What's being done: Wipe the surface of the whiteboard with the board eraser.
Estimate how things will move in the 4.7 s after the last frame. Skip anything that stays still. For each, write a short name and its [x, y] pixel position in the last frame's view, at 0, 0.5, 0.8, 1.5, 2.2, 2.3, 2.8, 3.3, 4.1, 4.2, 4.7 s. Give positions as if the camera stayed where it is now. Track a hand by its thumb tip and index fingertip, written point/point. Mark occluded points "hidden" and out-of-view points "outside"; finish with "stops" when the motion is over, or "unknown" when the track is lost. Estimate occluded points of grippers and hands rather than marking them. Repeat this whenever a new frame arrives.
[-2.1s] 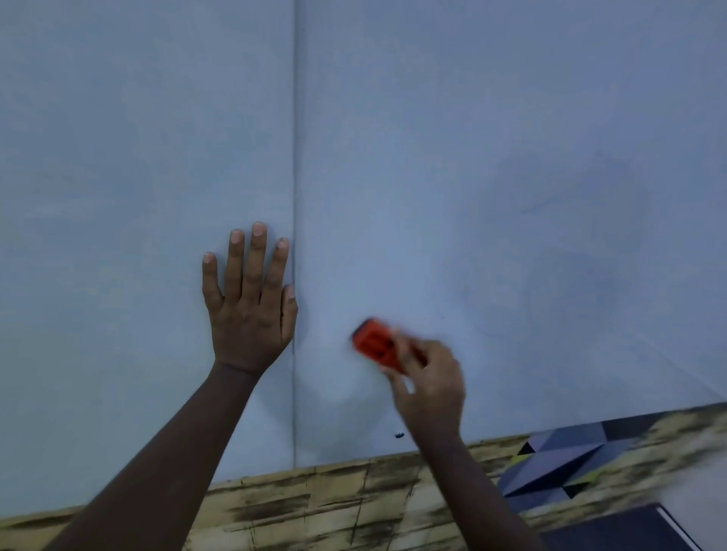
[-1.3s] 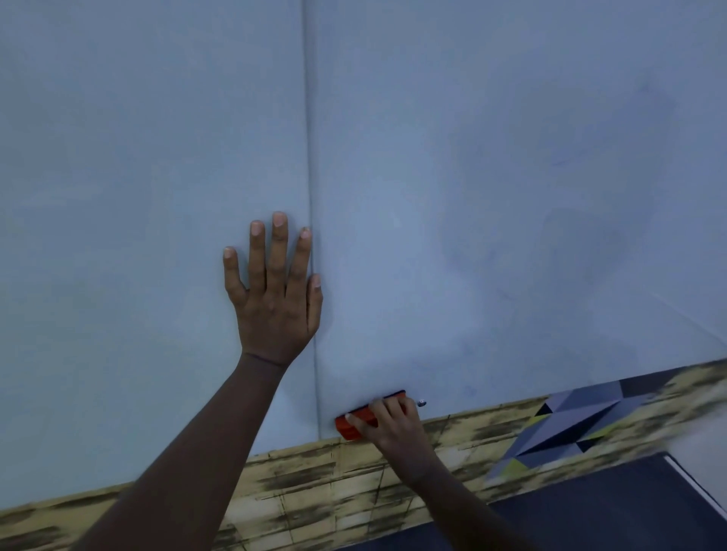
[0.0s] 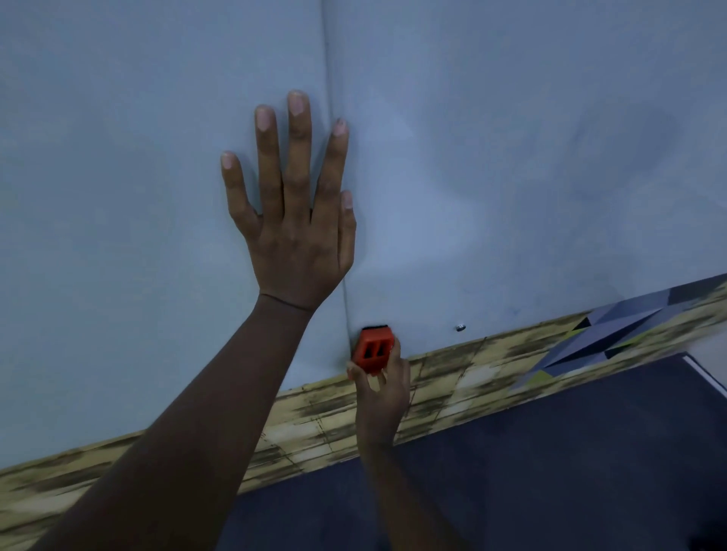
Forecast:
red board eraser: [373, 350] [383, 347] [392, 370] [414, 345] [503, 312] [515, 301] [446, 312] [516, 314] [578, 262] [527, 269] [606, 214]
left hand: [328, 189]/[315, 124] [324, 194]/[312, 131] [326, 199]/[317, 135] [334, 211]/[326, 151] [346, 224]/[340, 171] [348, 226]/[343, 173] [391, 246]/[367, 203] [423, 270]/[400, 230] [463, 216]/[452, 169] [460, 189]/[448, 136] [463, 143]/[466, 64]
right hand: [351, 360]/[395, 334] [368, 351]/[406, 344] [394, 364]/[413, 367] [424, 338]/[422, 338] [500, 312]/[534, 309] [508, 301]/[546, 297] [425, 324]/[468, 300] [526, 310]/[534, 306] [553, 275]/[583, 251] [520, 285]/[547, 251] [607, 225]/[643, 195]

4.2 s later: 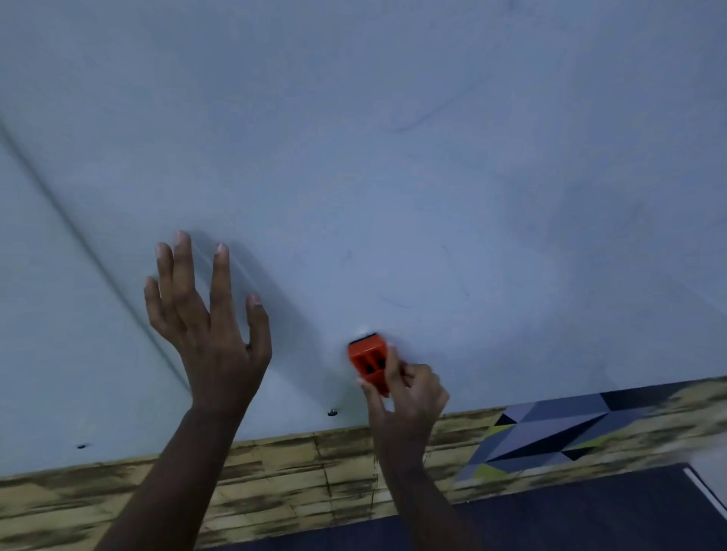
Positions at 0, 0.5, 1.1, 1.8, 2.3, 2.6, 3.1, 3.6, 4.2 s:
red board eraser: [373, 364] [433, 321] [371, 304] [477, 272] [310, 309] [389, 249] [354, 260] [448, 141] [330, 295]
left hand: [242, 292]/[212, 249] [235, 254]/[200, 199] [239, 258]/[201, 206] [240, 261]/[204, 208] stops
right hand: [365, 379]/[394, 348] [428, 332]/[470, 306] [349, 321]/[389, 274] [451, 280]/[519, 243] [317, 337]/[306, 282] [371, 269]/[414, 211] [339, 279]/[378, 228] [421, 162]/[483, 89] [318, 317]/[337, 262]

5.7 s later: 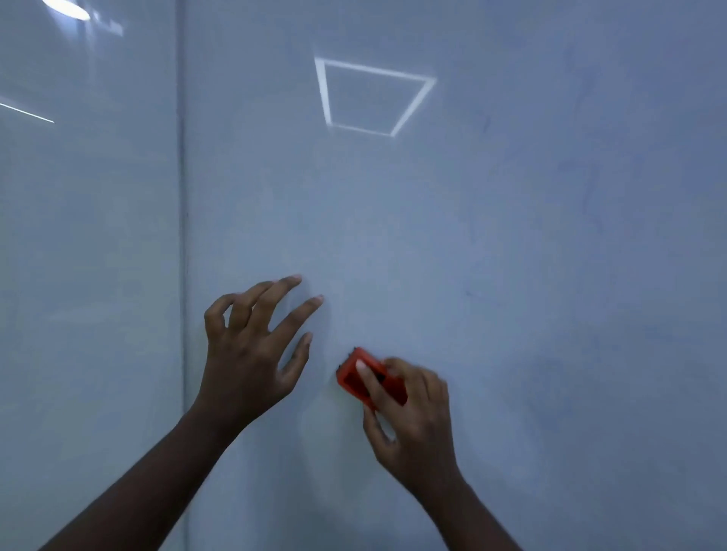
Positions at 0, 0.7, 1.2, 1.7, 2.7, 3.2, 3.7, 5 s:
red board eraser: [373, 381] [485, 263] [429, 273] [490, 178] [485, 75] [501, 35] outside [682, 0]
left hand: [303, 325]/[305, 288] [340, 229]/[343, 180] [341, 229]/[331, 169] [327, 205]/[320, 147] [343, 79]/outside [342, 74]/[339, 6] outside [496, 22]/outside
right hand: [371, 401]/[367, 362] [476, 270]/[489, 234] [431, 277]/[429, 244] [479, 187]/[497, 143] [476, 80]/[500, 30] [507, 33]/outside outside outside

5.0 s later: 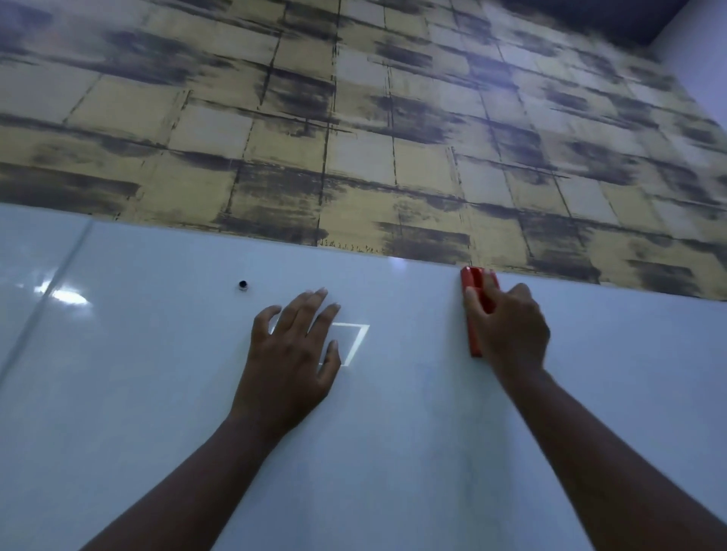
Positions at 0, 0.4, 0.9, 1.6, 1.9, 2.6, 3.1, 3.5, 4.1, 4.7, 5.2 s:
red board eraser: [478, 310] [434, 350] [468, 397] [409, 518] [504, 455] outside outside outside outside outside outside
left hand: [327, 342]/[326, 307] [326, 372]/[321, 325] [319, 438]/[312, 376] [321, 487]/[308, 418] outside/[291, 485] outside/[278, 541] outside outside outside outside outside
right hand: [473, 291]/[491, 277] [419, 333]/[433, 303] [455, 391]/[461, 350] outside/[398, 485] [497, 478]/[514, 421] outside outside outside outside outside outside

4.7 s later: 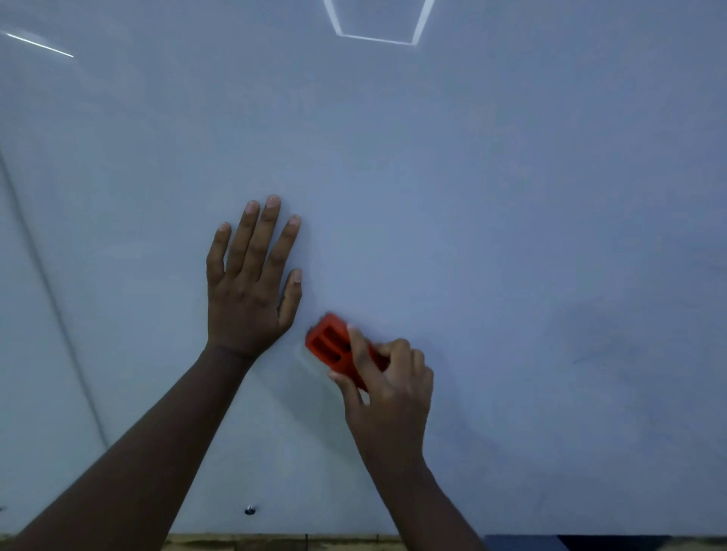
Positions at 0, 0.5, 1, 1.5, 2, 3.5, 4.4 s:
red board eraser: [345, 353] [501, 366] [439, 413] [426, 449] [464, 494] [379, 512] [502, 520]
left hand: [288, 264]/[278, 214] [288, 321]/[270, 278] [290, 343]/[271, 305] [310, 397]/[283, 360] [314, 445]/[292, 406] [282, 501]/[281, 461] [397, 405]/[384, 367]
right hand: [336, 372]/[357, 329] [484, 381]/[529, 357] [420, 420]/[455, 411] [419, 455]/[445, 453] [474, 489]/[468, 503] [385, 507]/[381, 517] [511, 505]/[502, 517]

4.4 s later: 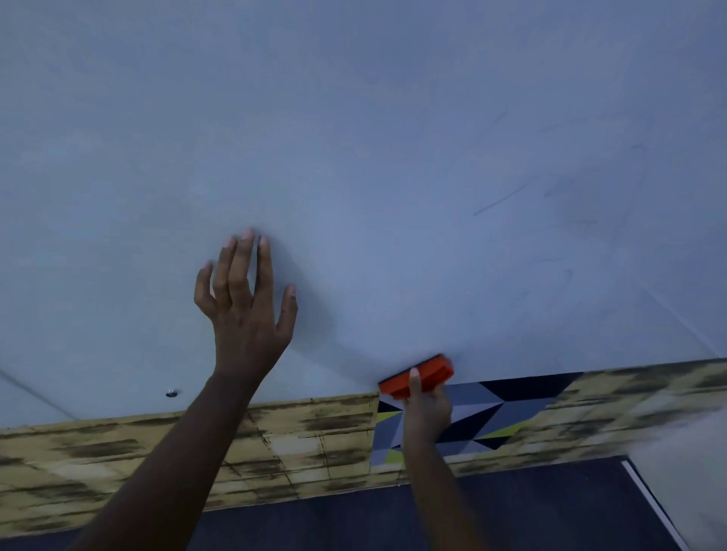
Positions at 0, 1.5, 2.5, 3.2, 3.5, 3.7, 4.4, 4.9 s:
red board eraser: [415, 376] [411, 257] [529, 156] [379, 206] [588, 6] outside outside outside
left hand: [279, 281]/[247, 239] [291, 302]/[263, 268] [286, 109]/[270, 43] [297, 105]/[278, 19] [299, 107]/[281, 21] [299, 108]/[281, 24] [302, 105]/[282, 21] outside
right hand: [420, 363]/[419, 374] [380, 282]/[418, 242] [504, 171]/[571, 113] [372, 224]/[388, 171] [562, 19]/outside [556, 3]/outside outside outside

